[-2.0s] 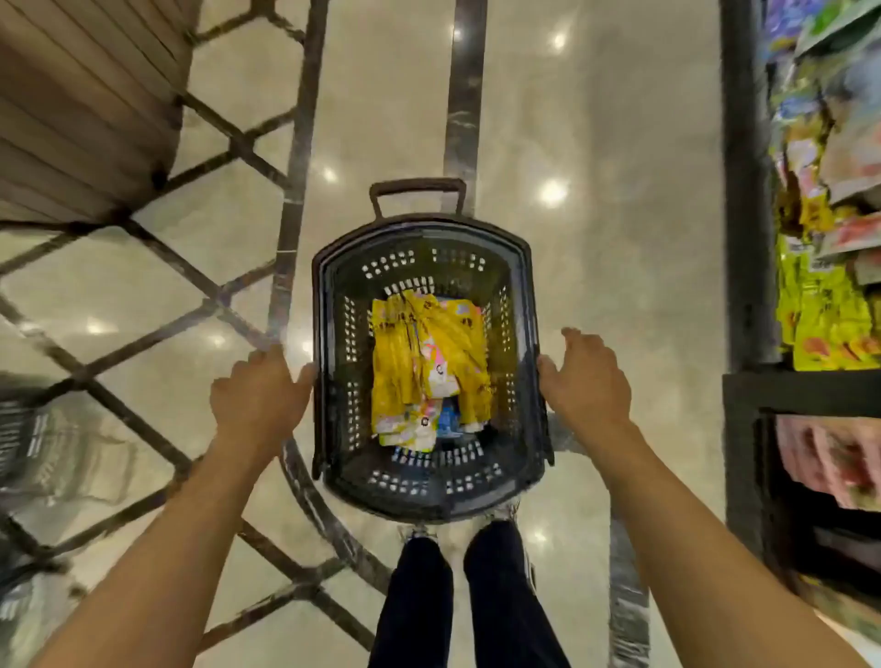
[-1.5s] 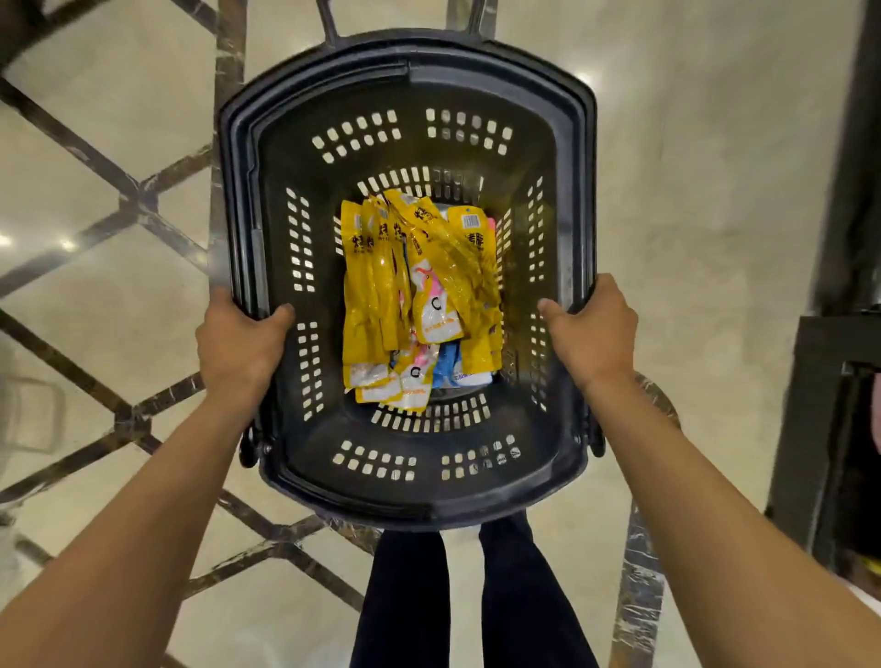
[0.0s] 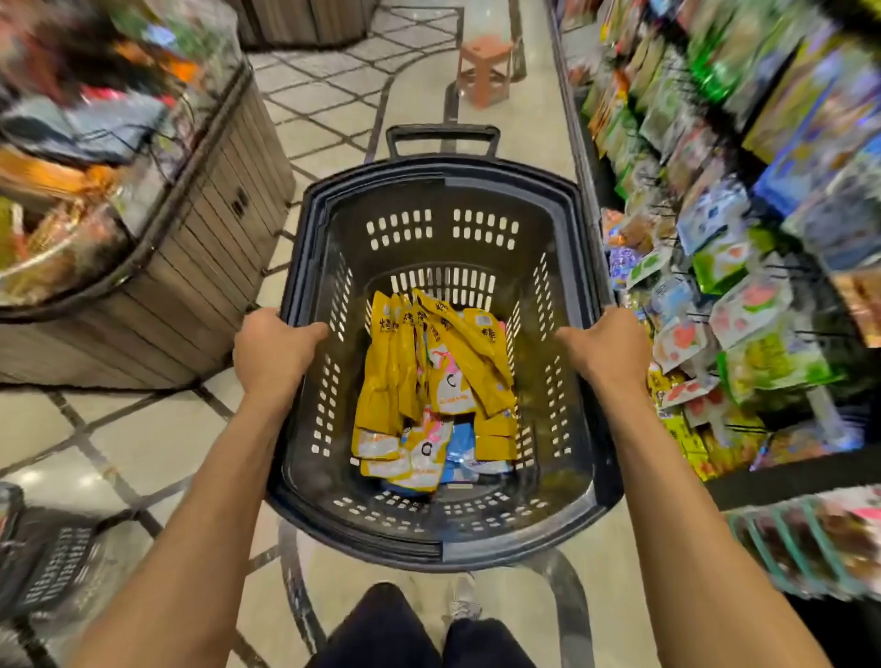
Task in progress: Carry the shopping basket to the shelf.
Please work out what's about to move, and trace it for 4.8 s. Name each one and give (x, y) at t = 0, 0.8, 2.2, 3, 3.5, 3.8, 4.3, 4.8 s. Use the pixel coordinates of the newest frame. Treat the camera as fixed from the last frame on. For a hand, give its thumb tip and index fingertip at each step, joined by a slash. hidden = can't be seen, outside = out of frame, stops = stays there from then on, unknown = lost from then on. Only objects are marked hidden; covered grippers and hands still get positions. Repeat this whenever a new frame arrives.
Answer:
black plastic shopping basket: (443, 361) (419, 205) outside outside outside outside outside outside
left hand: (326, 322)/(302, 327) (345, 180)/(328, 187) outside outside outside outside outside outside
right hand: (566, 331)/(591, 339) (497, 194)/(517, 198) outside outside outside outside outside outside

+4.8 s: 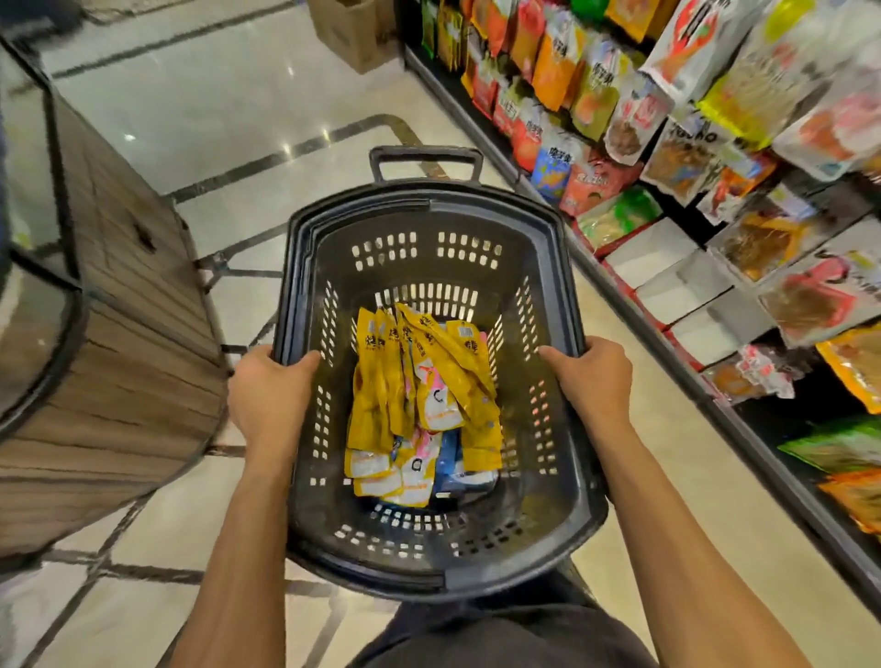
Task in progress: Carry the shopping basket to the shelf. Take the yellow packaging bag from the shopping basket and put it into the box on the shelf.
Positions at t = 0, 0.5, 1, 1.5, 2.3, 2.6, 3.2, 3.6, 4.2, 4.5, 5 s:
black plastic shopping basket: (434, 390) (494, 221) (519, 125) (546, 121) (555, 247) (559, 242) (559, 239) (558, 263) stops
yellow snack packet: (431, 377) (431, 377) (431, 377) (431, 377) (431, 377) (431, 377) (431, 377) (431, 377) (431, 377) (431, 377) (545, 266)
left hand: (317, 348)/(294, 358) (404, 174)/(388, 183) (455, 84)/(443, 99) (491, 89)/(477, 102) (517, 232)/(505, 236) (523, 232)/(512, 236) (523, 232)/(508, 223) (545, 241)/(533, 229) (540, 268)/(525, 257) (546, 259)/(534, 258) (551, 263)/(548, 258)
right hand: (543, 344)/(565, 364) (583, 202)/(597, 214) (597, 114)/(607, 131) (614, 108)/(625, 119) (599, 236)/(607, 242) (602, 237)/(609, 244) (597, 231)/(613, 222) (562, 245)/(569, 234) (563, 263)/(570, 249) (558, 264)/(564, 248) (565, 263)/(565, 261)

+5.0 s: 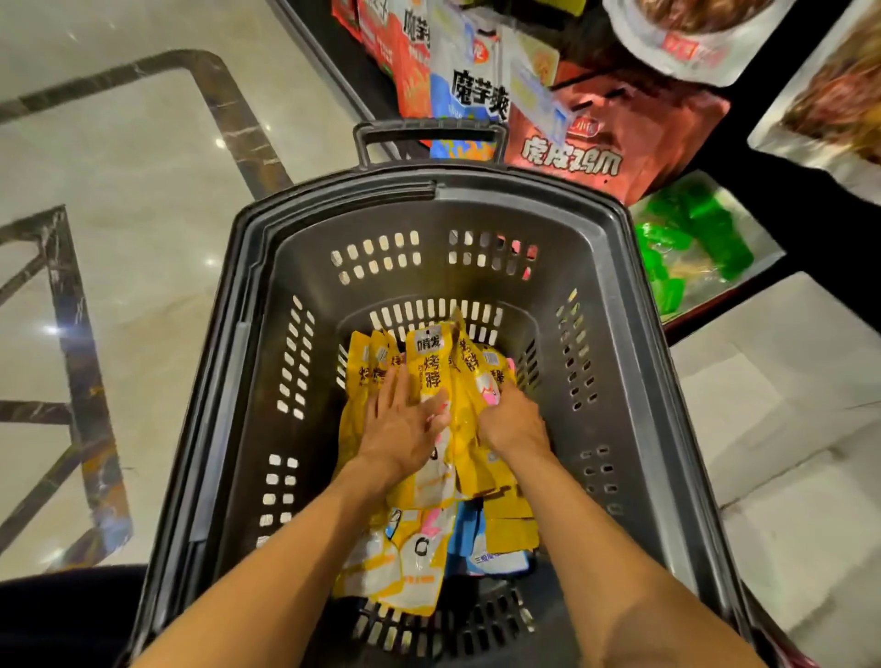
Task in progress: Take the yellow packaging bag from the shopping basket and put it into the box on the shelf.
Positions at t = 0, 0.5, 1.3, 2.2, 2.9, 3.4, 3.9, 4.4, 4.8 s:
yellow snack packet: (431, 416) (437, 433) (410, 378) (716, 374) (677, 386) (662, 384) (688, 391) (683, 384) (683, 384)
yellow snack packet: (480, 406) (502, 433) (512, 402) (772, 432) (738, 429) (718, 433) (735, 436) stops
left hand: (446, 409)/(445, 384) (462, 446)/(403, 394) (427, 414)/(422, 405) (765, 389)/(738, 378) (699, 394)/(694, 374) (670, 362)/(666, 376) (736, 370)/(732, 360) (429, 354)/(401, 327) (392, 457)/(370, 430)
right hand: (492, 408)/(496, 392) (480, 459)/(510, 436) (480, 447)/(517, 413) (786, 423)/(789, 447) (717, 454)/(708, 445) (667, 487)/(703, 463) (753, 436)/(759, 386) (537, 425)/(559, 332) (452, 474)/(471, 427)

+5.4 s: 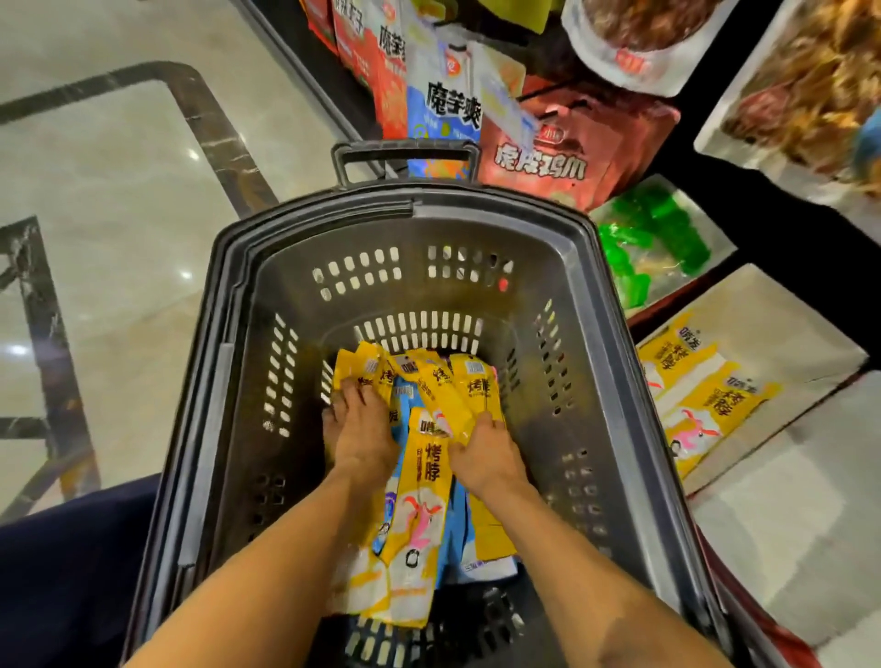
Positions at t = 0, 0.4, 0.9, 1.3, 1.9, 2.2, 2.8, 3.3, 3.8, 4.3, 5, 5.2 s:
yellow snack packet: hidden (428, 386) (418, 457) (386, 454) (598, 306) (710, 376) (663, 369) (651, 373) (667, 372) (658, 374) stops
yellow snack packet: (447, 402) (472, 415) (481, 450) (476, 440) (727, 391) (757, 436) (713, 408) (684, 409) (704, 411) (694, 415) stops
yellow snack packet: hidden hidden hidden hidden hidden hidden hidden hidden hidden (510, 505) (452, 423) (456, 423)
left hand: (389, 435)/(364, 385) (387, 419)/(405, 371) (434, 488)/(400, 450) (393, 458)/(374, 474) (621, 355)/(607, 334) (746, 381)/(744, 355) (668, 380)/(679, 361) (643, 398)/(662, 374) (663, 367)/(670, 357) (402, 306)/(387, 295) (445, 506)/(405, 500) (442, 491)/(386, 451)
right hand: (455, 443)/(479, 420) (468, 425)/(476, 428) (461, 472)/(492, 449) (451, 465)/(481, 447) (706, 401)/(721, 381) (766, 420)/(761, 425) (729, 415)/(757, 409) (628, 472)/(668, 435) (708, 437)/(705, 408) (587, 340)/(597, 290) (467, 452)/(482, 428) (456, 445)/(488, 413)

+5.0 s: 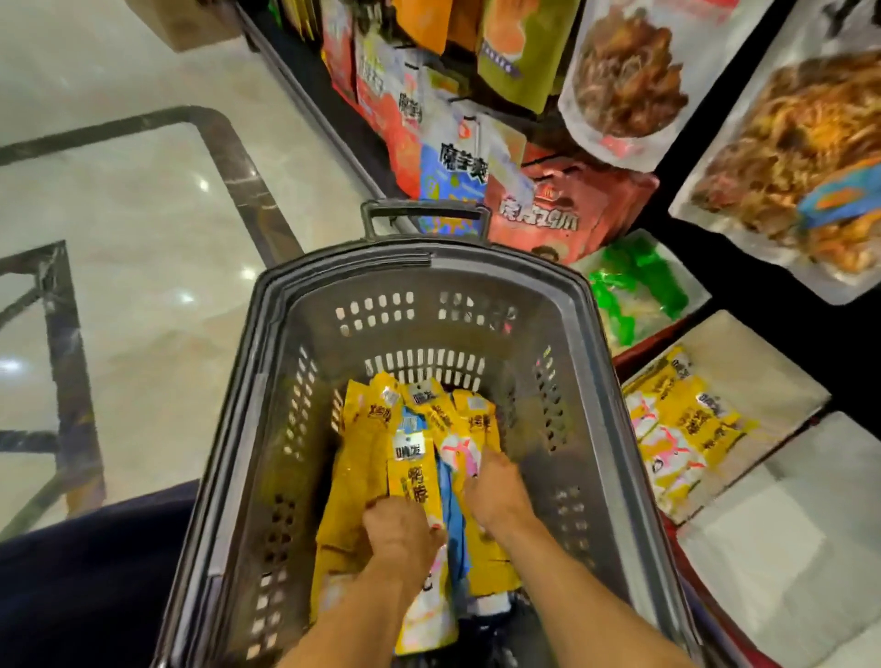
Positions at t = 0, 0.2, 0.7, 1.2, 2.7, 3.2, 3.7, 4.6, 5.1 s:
yellow snack packet: (418, 537) (422, 528) (391, 448) (361, 436) (662, 403) (651, 405) stops
yellow snack packet: (454, 448) (457, 448) (457, 473) (470, 493) (706, 443) (698, 442) stops
yellow snack packet: hidden hidden hidden hidden (364, 440) (364, 440) (364, 440) (364, 440) (377, 460)
yellow snack packet: hidden hidden hidden hidden (483, 419) (483, 419) (483, 419) (483, 419) (483, 500)
left hand: (446, 527)/(408, 521) (443, 513)/(391, 473) (398, 436)/(379, 413) (388, 440)/(370, 397) (654, 415)/(658, 400) (610, 430)/(653, 397) (612, 432)/(658, 402) (538, 314)/(532, 284) (388, 463)/(382, 436)
right hand: (467, 476)/(482, 454) (457, 469)/(487, 440) (449, 499)/(476, 464) (436, 500)/(451, 491) (694, 455)/(675, 447) (684, 466)/(683, 424) (682, 471)/(680, 439) (683, 388)/(695, 352) (458, 509)/(491, 451)

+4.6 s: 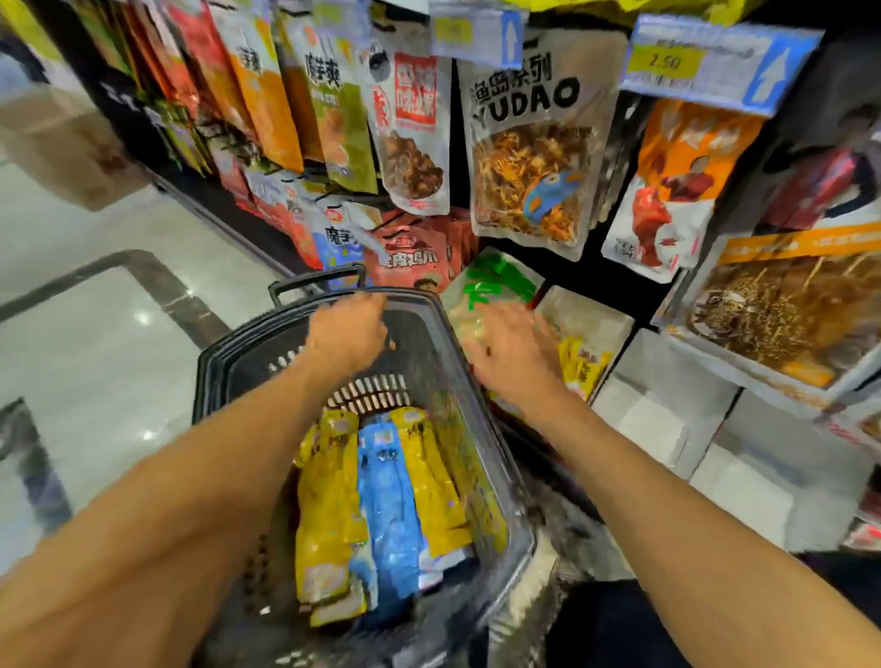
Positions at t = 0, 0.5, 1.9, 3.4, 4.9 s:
yellow snack packet: (335, 489) (342, 490) (390, 487) (489, 339) (528, 387)
yellow snack packet: (431, 482) (410, 481) (415, 489) (560, 364) (570, 381)
left hand: (382, 321)/(378, 304) (329, 466)/(322, 450) (385, 466)/(357, 479) (515, 343)/(503, 332) (526, 389)/(547, 359)
right hand: (468, 335)/(481, 314) (388, 480)/(406, 433) (395, 504)/(422, 491) (550, 363)/(569, 373) (570, 404)/(575, 378)

